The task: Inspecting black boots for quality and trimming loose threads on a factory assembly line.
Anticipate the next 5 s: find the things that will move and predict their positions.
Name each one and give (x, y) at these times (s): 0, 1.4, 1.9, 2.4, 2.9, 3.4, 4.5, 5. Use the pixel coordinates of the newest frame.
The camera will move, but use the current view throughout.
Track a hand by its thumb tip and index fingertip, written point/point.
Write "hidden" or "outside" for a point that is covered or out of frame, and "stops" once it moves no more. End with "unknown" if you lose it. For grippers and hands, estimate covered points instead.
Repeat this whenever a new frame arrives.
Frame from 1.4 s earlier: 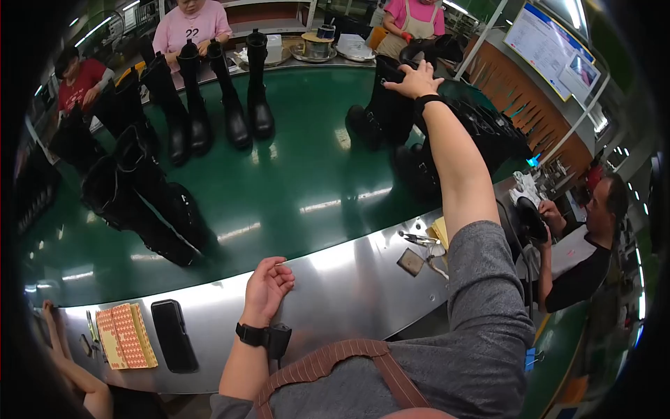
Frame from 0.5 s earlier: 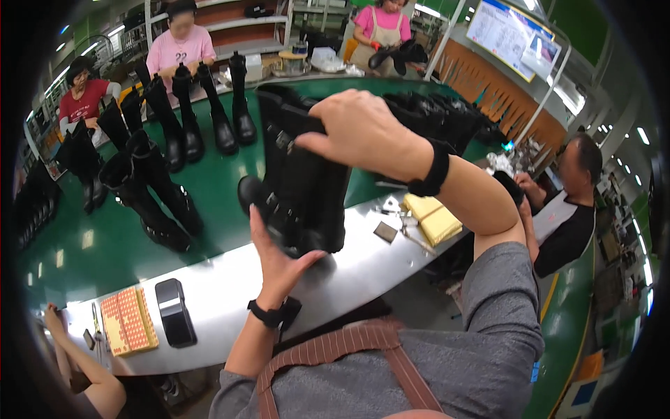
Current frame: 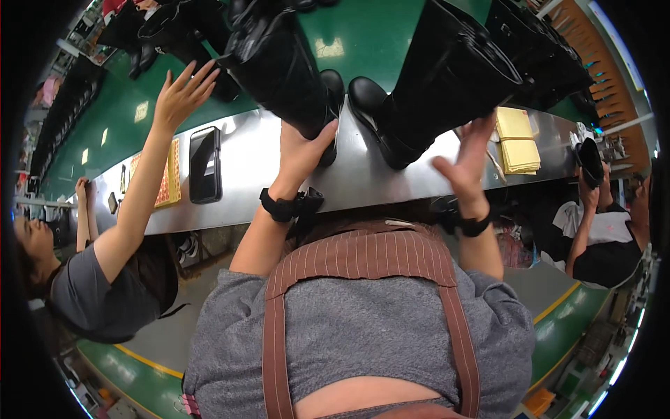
black quilted tall boot: (288, 79) (278, 109) (287, 113) (290, 118) (275, 134) (281, 130) (264, 137) (282, 136)
black quilted tall boot: (434, 89) (452, 109) (441, 110) (440, 116) (409, 127) stops
left hand: (335, 126)/(314, 99) (331, 127)/(350, 118) (329, 130)/(352, 117) (330, 131)/(354, 124) (319, 138)/(336, 134) (310, 138)/(329, 135) (303, 143)/(318, 137) (326, 138)/(339, 132)
right hand: (422, 155)/(489, 96) (421, 130)/(399, 120) (420, 130)/(392, 119) (418, 131)/(392, 122) (463, 146)/(457, 150) (520, 119)/(521, 114) (513, 108)/(514, 107) (428, 92)/(425, 86)

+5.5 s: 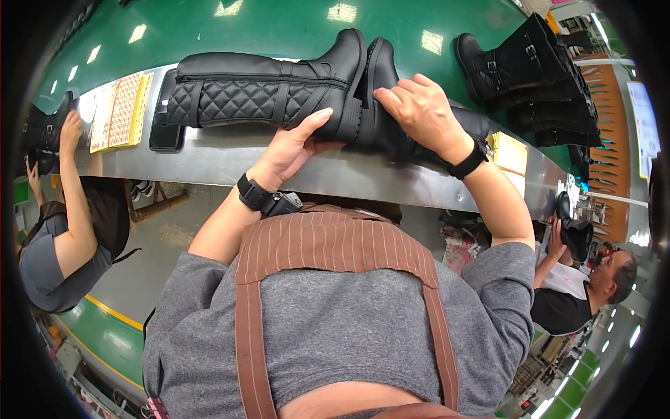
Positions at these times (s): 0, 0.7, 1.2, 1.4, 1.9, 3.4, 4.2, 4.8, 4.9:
left hand: (325, 111)/(337, 104) (309, 107)/(327, 104) (303, 104)/(322, 104) unknown
right hand: (393, 99)/(394, 101) (510, 178)/(529, 168) (487, 193)/(509, 182) (487, 195)/(507, 187) (522, 160)/(524, 159) (522, 160)/(523, 160) (526, 156)/(526, 148) (528, 158)/(528, 157) (526, 157)/(526, 157)

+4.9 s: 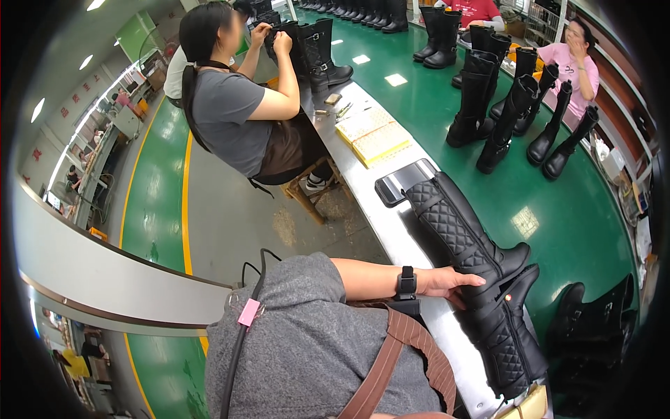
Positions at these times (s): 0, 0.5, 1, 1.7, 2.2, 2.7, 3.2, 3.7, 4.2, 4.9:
black quilted tall boot: (461, 234) (461, 233) (460, 231) (446, 223) (451, 231) (461, 231) (460, 236) (426, 178) (514, 289) (581, 182)
black quilted tall boot: (508, 338) (508, 338) (508, 338) (508, 338) (508, 338) (508, 338) (508, 338) (503, 337) (549, 282) (595, 211)
small round red sticker: hidden hidden hidden hidden hidden (526, 311) (511, 291) hidden hidden hidden
left hand: (480, 281)/(484, 287) (480, 282)/(484, 286) (480, 281)/(483, 286) (464, 262)/(470, 272) (468, 266)/(473, 271) (465, 281)/(481, 275) (462, 295)/(480, 285) (462, 253)/(470, 243) (454, 301)/(479, 248) (475, 199)/(478, 197)
right hand: outside (539, 418)/(539, 418) outside (540, 416)/(537, 418) outside (522, 326)/(529, 317) (503, 307)/(512, 295) (536, 379)/(551, 374) (507, 342)/(574, 289) (628, 160)/(639, 156)

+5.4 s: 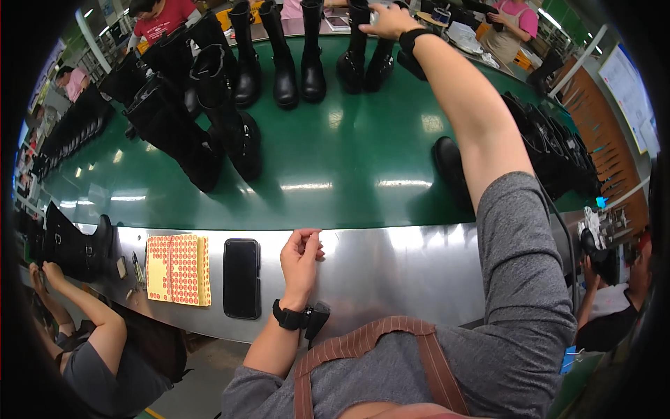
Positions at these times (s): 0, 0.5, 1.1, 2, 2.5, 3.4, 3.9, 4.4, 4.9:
black quilted tall boot: (380, 58) (395, 76) stops
black quilted tall boot: (452, 168) (452, 168) (502, 202) (348, 213) (331, 209) (331, 212) (344, 212) (388, 245) (360, 221)
black quilted tall boot: hidden (515, 169) (543, 242) (446, 237) (502, 244) (518, 261) stops
left hand: (316, 234)/(320, 233) (314, 228)/(319, 227) (430, 265)/(400, 203) (407, 287)/(404, 274) (380, 284)/(371, 263) (385, 294)/(366, 264) (377, 291)/(366, 270) (450, 292)/(475, 258) (391, 305)/(361, 256)
right hand: (359, 27)/(372, 4) (533, 134)/(531, 104) (546, 182)/(560, 155) (496, 270)/(502, 245) (468, 284)/(472, 266) (403, 282)/(405, 273) (409, 278)/(412, 298) (438, 282)/(423, 298) (451, 282)/(435, 298)

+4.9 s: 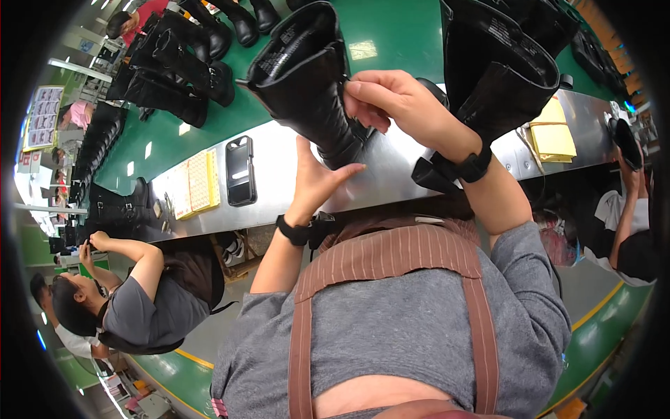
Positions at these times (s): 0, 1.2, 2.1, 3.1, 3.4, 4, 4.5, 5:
black quilted tall boot: (309, 89) (279, 101) (294, 90) (366, 83) (371, 144) (339, 43) (330, 38) (329, 31)
black quilted tall boot: (492, 79) (486, 83) (439, 67) (421, 85) (424, 128) (390, 27) (383, 25) (379, 17)
left hand: (361, 166)/(317, 119) (443, 138)/(440, 152) (349, 140)/(333, 119) (328, 110)/(328, 79) (327, 95)/(354, 87) (318, 76)/(348, 65) (310, 79)/(335, 72) (314, 86)/(326, 78)
right hand: (351, 90)/(352, 116) (451, 153)/(458, 132) (408, 141)/(413, 119) (411, 51)/(386, 55) (418, 85)/(395, 77) (416, 66)/(388, 66) (424, 65)/(405, 64) (421, 71)/(402, 69)

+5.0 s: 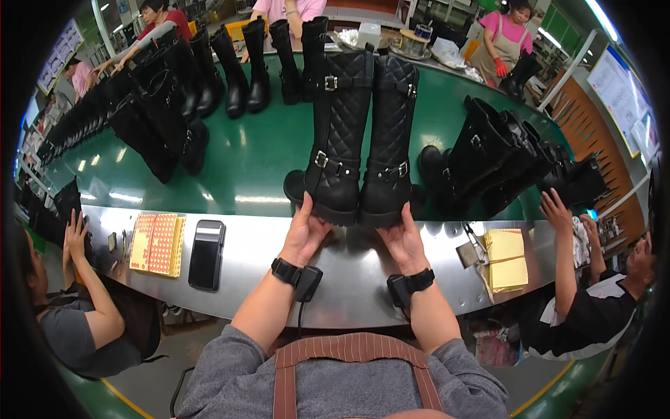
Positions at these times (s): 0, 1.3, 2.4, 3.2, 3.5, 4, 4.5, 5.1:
black quilted tall boot: (337, 141) (389, 157) (337, 68) (337, 68) hidden hidden hidden hidden
black quilted tall boot: (389, 145) (449, 170) (365, 72) (365, 72) hidden hidden hidden hidden
black quilted tall boot: (461, 157) (461, 157) (461, 157) (446, 155) (400, 208) (324, 194) (300, 207) (302, 201)
black quilted tall boot: (490, 168) (490, 168) (490, 168) (469, 171) (438, 247) (424, 219) (483, 241) (479, 241)
left hand: (305, 193)/(317, 185) (310, 192)/(326, 192) (311, 205)/(321, 204) (309, 202)/(317, 199) (395, 252)/(358, 176) (331, 246)/(335, 223) (334, 282)/(309, 247) (327, 274)/(315, 254)
right hand: (408, 204)/(390, 195) (377, 206)/(381, 183) (339, 150)/(349, 136) (471, 136)/(484, 120) (437, 205)/(461, 163) (372, 274)/(417, 238) (454, 279)/(480, 268) (336, 263)/(341, 274)

